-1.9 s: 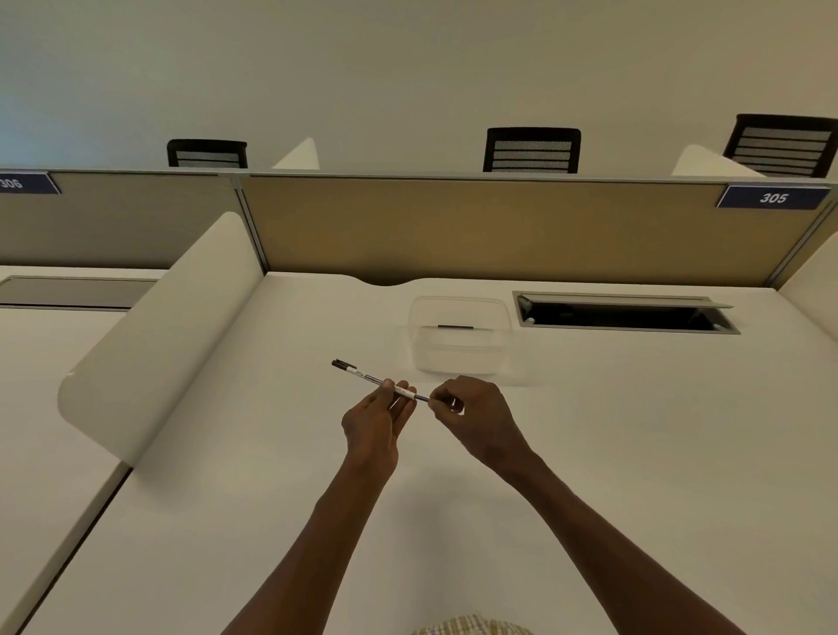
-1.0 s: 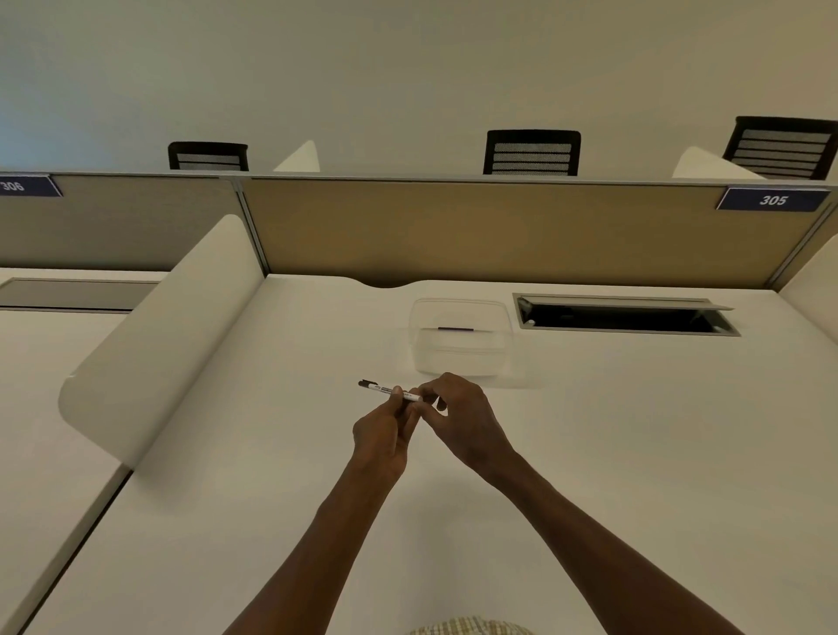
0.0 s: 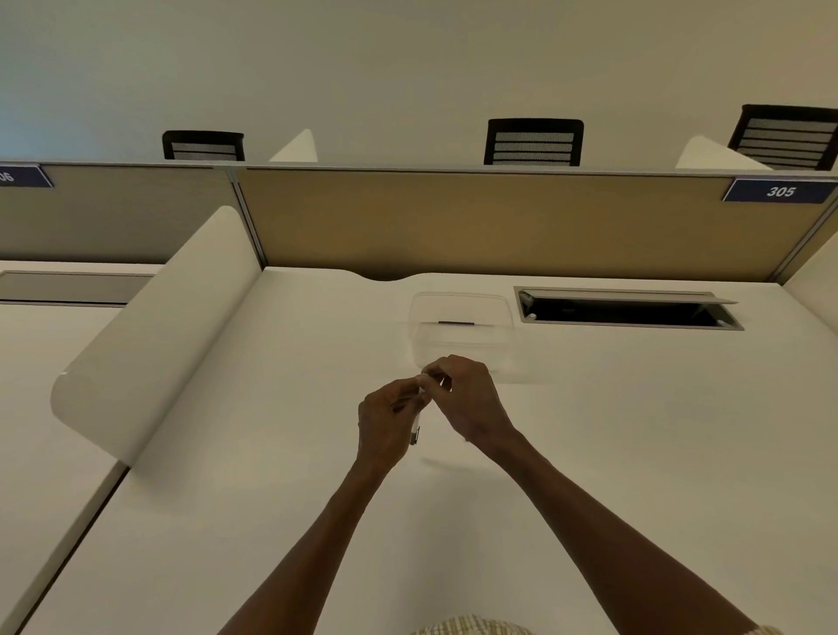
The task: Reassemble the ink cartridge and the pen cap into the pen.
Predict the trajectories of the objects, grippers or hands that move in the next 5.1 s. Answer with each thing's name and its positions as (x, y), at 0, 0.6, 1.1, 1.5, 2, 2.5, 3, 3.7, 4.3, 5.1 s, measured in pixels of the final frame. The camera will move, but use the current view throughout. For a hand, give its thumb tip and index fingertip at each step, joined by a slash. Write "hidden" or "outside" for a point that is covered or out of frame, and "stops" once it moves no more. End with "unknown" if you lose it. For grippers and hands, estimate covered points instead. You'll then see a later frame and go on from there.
white pen with black cap: (418, 412) (405, 414) (403, 408) (405, 401) (409, 394) (410, 396) (410, 400) (393, 389) (396, 366) (392, 366)
small black end cap: hidden (465, 428) (463, 421) (462, 404) (445, 368) (444, 368) (448, 381) hidden hidden hidden
left hand: (426, 391)/(430, 381) (413, 392)/(416, 382) (410, 390)/(414, 379) (413, 386)/(417, 375) (415, 387)/(423, 369) (424, 386)/(432, 371) (431, 392)/(443, 379) (427, 391)/(437, 378) (415, 362)/(427, 375) (411, 365)/(424, 367)
right hand: (423, 375)/(423, 376) (472, 419)/(474, 427) (467, 424)/(476, 429) (469, 413)/(472, 421) (455, 369)/(454, 369) (457, 364)/(454, 363) (444, 382)/(442, 376) (445, 385)/(440, 391) (445, 368)/(444, 364) (442, 371)/(444, 378)

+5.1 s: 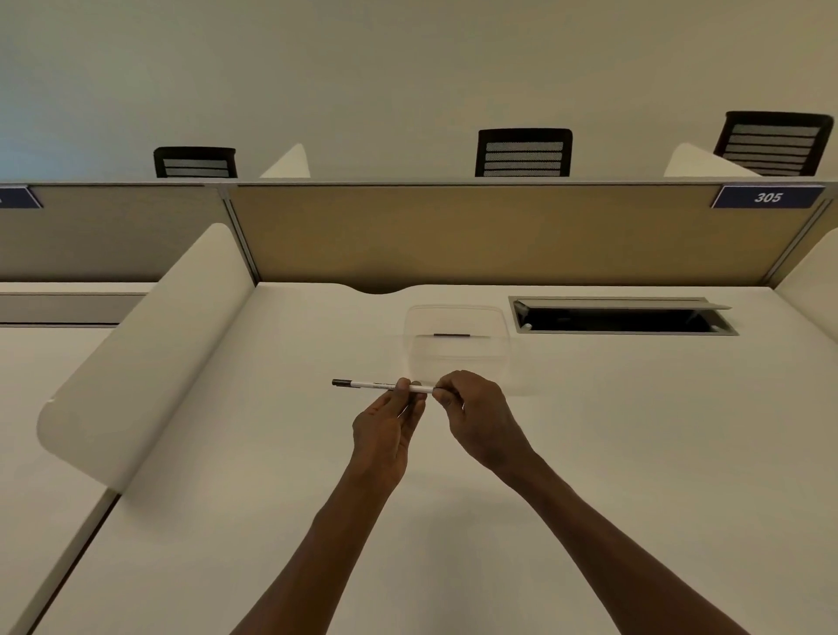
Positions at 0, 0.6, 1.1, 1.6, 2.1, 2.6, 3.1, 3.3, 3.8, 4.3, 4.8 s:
white pen with black cap: (388, 385) (389, 381) (385, 379) (391, 378) (387, 377) (385, 376) (381, 376) (378, 374) stops
left hand: (406, 384)/(420, 385) (408, 381)/(421, 381) (404, 381)/(416, 378) (412, 381)/(423, 379) (405, 381)/(417, 377) (405, 381)/(417, 378) (400, 380)/(412, 376) stops
right hand: (438, 388)/(440, 395) (437, 390)/(443, 401) (429, 395)/(433, 390) (443, 384)/(443, 418) (436, 392)/(447, 405) (440, 381)/(435, 410) (431, 390)/(441, 408) (432, 386)/(431, 413) (447, 366)/(432, 397) (426, 377)/(433, 409) (426, 373)/(423, 407)

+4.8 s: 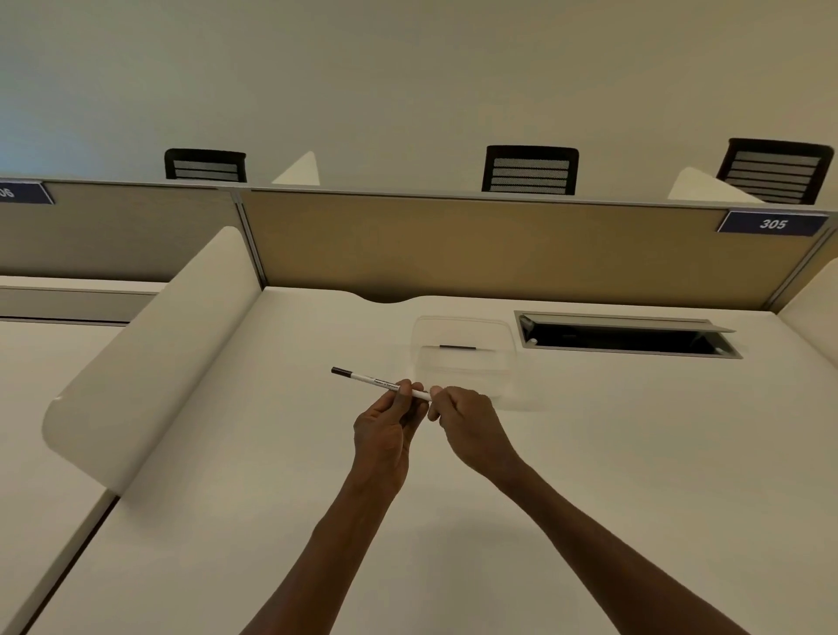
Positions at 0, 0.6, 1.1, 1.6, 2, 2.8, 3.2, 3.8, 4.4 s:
white pen with black cap: (385, 384) (386, 381) (383, 371) (387, 376) (399, 381) (431, 398) (482, 411) (485, 403) hidden
left hand: (407, 389)/(418, 385) (405, 386)/(418, 381) (402, 377)/(416, 373) (403, 382)/(416, 378) (412, 384)/(425, 380) (433, 397)/(448, 418) (395, 422)/(409, 422) (404, 468)/(377, 434) (404, 468)/(377, 434)
right hand: (437, 385)/(433, 420) (435, 384)/(434, 417) (436, 375)/(431, 408) (436, 384)/(431, 409) (436, 377)/(432, 413) (453, 359)/(443, 361) (479, 348)/(457, 358) (481, 346)/(491, 384) (477, 352)/(483, 392)

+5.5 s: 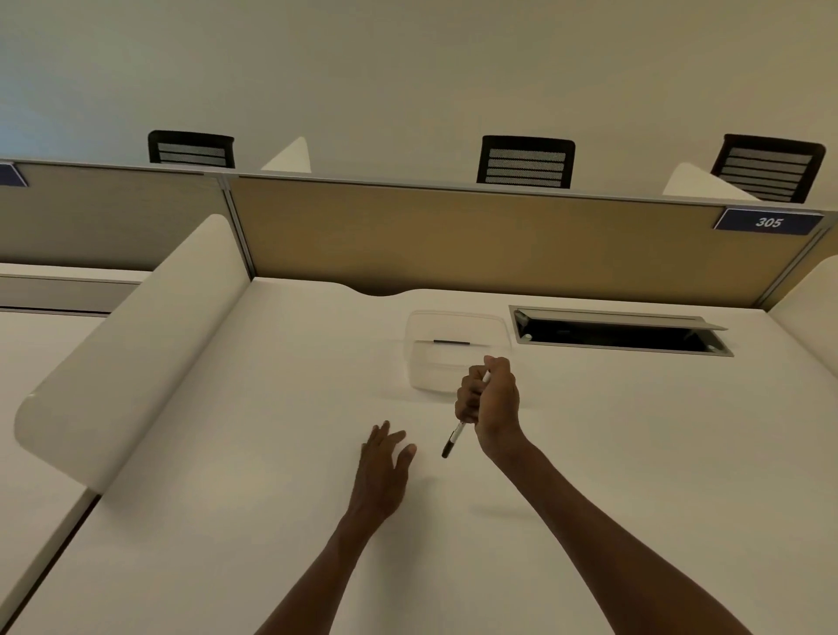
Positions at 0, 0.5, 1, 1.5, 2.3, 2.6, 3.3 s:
white pen with black cap: (467, 415) (466, 408) (429, 406) (421, 410) (445, 419) (452, 434) (453, 452)
small black end cap: hidden (508, 375) hidden hidden (459, 473) (458, 483) (454, 496)
left hand: (411, 445)/(403, 431) (430, 424)/(443, 428) (381, 400)/(386, 404) (411, 403)/(413, 398) (444, 414)/(450, 412) (427, 423)/(424, 437) (419, 441)/(406, 420)
right hand: (482, 364)/(487, 390) (502, 368)/(495, 390) (468, 403)/(467, 417) (459, 449)/(450, 443) (450, 440)/(448, 441) (454, 454)/(458, 459) (458, 462)/(458, 461)

